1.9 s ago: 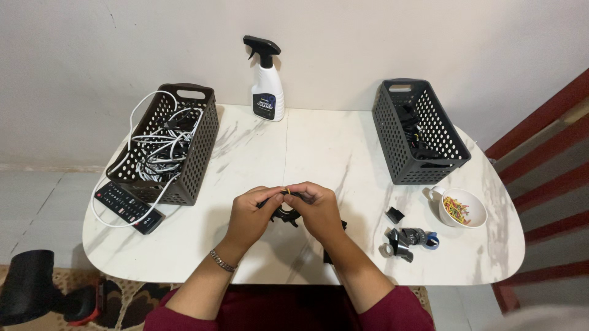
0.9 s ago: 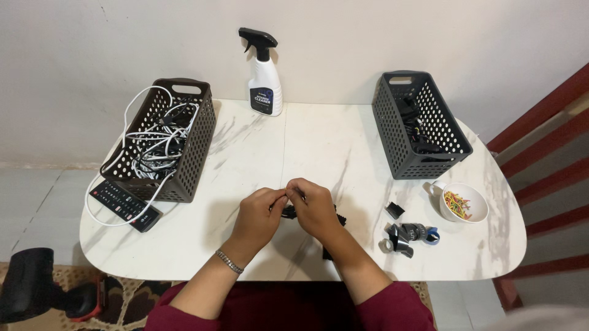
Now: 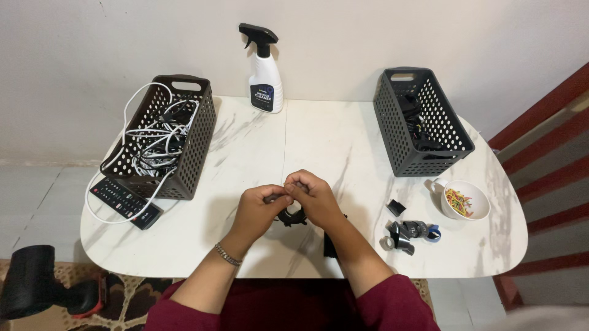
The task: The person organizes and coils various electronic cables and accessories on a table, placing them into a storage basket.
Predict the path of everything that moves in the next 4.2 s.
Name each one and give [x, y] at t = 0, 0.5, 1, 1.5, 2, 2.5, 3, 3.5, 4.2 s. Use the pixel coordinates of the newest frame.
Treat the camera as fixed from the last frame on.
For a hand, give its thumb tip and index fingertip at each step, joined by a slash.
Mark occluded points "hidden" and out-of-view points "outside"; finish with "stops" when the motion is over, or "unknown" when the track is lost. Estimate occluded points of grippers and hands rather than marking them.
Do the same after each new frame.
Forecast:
coiled black cable: [291, 212] [289, 210] [284, 206] [284, 203] [286, 202] [288, 206] [283, 205] [268, 208] [286, 207]
left hand: [289, 198]/[292, 195] [283, 193]/[287, 191] [283, 194]/[283, 194] [284, 193]/[282, 191] [284, 192]/[283, 189] [289, 200]/[293, 193] [276, 181]/[275, 181] [265, 176]/[266, 178] [280, 185]/[280, 187]
right hand: [287, 187]/[287, 188] [289, 195]/[285, 188] [286, 193]/[285, 188] [288, 187]/[287, 185] [291, 189]/[289, 189] [294, 190]/[292, 198] [285, 197]/[288, 187] [275, 216]/[280, 209] [293, 197]/[289, 195]

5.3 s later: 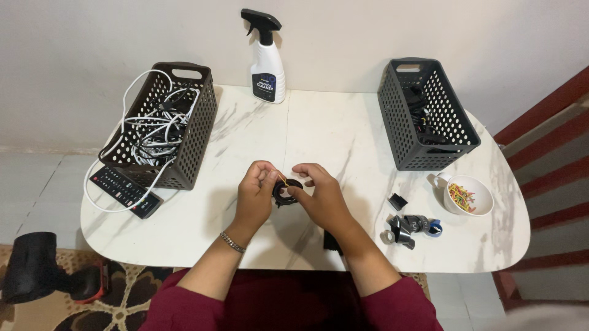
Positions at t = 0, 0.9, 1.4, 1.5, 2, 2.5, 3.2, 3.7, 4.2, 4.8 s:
coiled black cable: [287, 191] [316, 160] [395, 109] [406, 97] [398, 84] [387, 98] [402, 84] hidden hidden hidden
yellow rubber band: [283, 180] [318, 146] [399, 93] [410, 83] [403, 72] [390, 88] hidden hidden hidden hidden
left hand: [273, 172]/[276, 173] [309, 157]/[311, 151] [377, 111]/[382, 100] [382, 101]/[386, 92] [385, 81]/[390, 80] [384, 90]/[380, 94] [347, 97]/[350, 92] [257, 119]/[261, 111] [191, 149]/[191, 140] [193, 154]/[193, 146]
right hand: [292, 189]/[295, 173] [324, 163]/[321, 154] [407, 110]/[414, 96] [418, 99]/[431, 93] [412, 89]/[408, 79] [400, 111]/[389, 91] [419, 86]/[411, 72] [288, 95]/[280, 84] [192, 104]/[186, 101] [186, 111]/[181, 104]

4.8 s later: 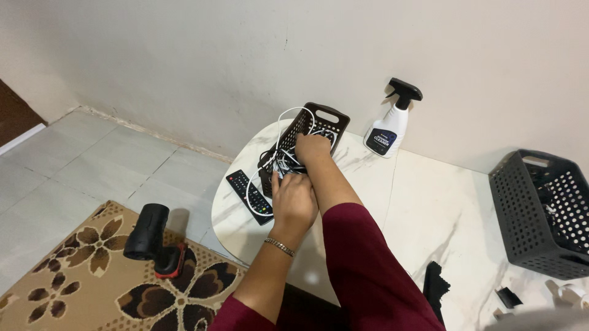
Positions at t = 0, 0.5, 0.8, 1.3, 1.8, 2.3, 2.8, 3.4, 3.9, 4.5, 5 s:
black USB cable: hidden [331, 104] [369, 110] [396, 194] [376, 223] [384, 219] [394, 193] [425, 166] [417, 166] [436, 164] [444, 165]
black cloth: [434, 290] [434, 290] [434, 290] [434, 290] [428, 314] [416, 273] stops
left hand: [311, 189]/[312, 181] [315, 187]/[314, 179] [317, 186]/[312, 174] [379, 230]/[381, 227] [364, 226]/[364, 228] [370, 224]/[375, 228] [342, 202]/[344, 215] [362, 234]/[360, 247] [338, 230]/[335, 242] [327, 229]/[326, 240] [334, 219]/[340, 210]
right hand: [303, 145]/[298, 138] [334, 103]/[338, 103] [392, 103]/[392, 102] [415, 194]/[413, 186] [407, 284]/[415, 279] [395, 218]/[400, 214] [436, 174]/[436, 169] [470, 114]/[480, 102] [474, 116]/[475, 109] [563, 82]/[551, 82] [586, 71]/[561, 80]

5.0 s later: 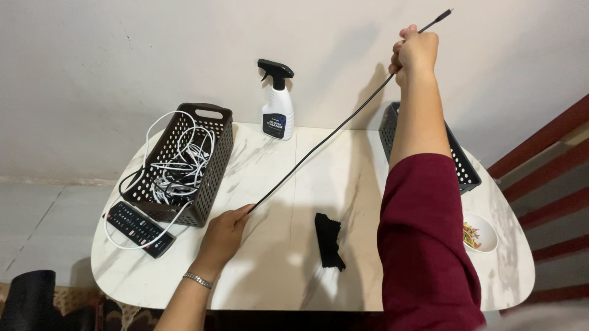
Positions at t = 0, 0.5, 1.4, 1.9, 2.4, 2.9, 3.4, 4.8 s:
black USB cable: [331, 134] [340, 128] [309, 156] [302, 173] [300, 170] [309, 166] [309, 163] [333, 199]
black cloth: [329, 241] [329, 241] [329, 241] [329, 241] [332, 249] [277, 232] [287, 221] [297, 196]
left hand: [247, 216]/[252, 205] [247, 210]/[250, 202] [251, 226]/[251, 233] [253, 228]/[253, 238] [263, 226]/[263, 233] [273, 231]/[274, 229] [283, 234]/[282, 233] [289, 223]/[288, 218]
right hand: [416, 25]/[401, 35] outside/[440, 29] [375, 97]/[371, 108] [355, 134]/[361, 134] [329, 243]/[331, 233] [275, 224]/[273, 226] [283, 220]/[281, 220] [293, 192]/[292, 190]

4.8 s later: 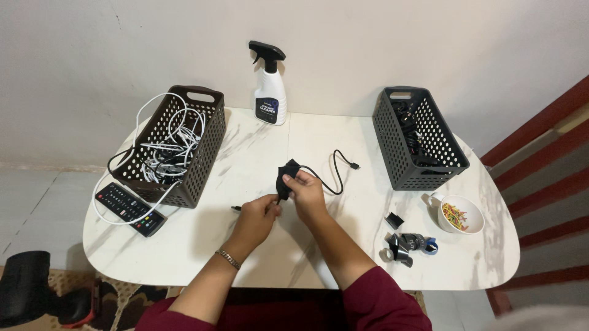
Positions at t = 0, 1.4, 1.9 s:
black USB cable: [324, 184] [286, 193] [238, 227]
black cloth: [286, 178] [309, 178] [298, 179]
left hand: [279, 207]/[279, 201] [256, 192]/[261, 189] [286, 200]/[288, 196]
right hand: [284, 177]/[283, 175] [311, 172]/[305, 171] [299, 178]/[296, 175]

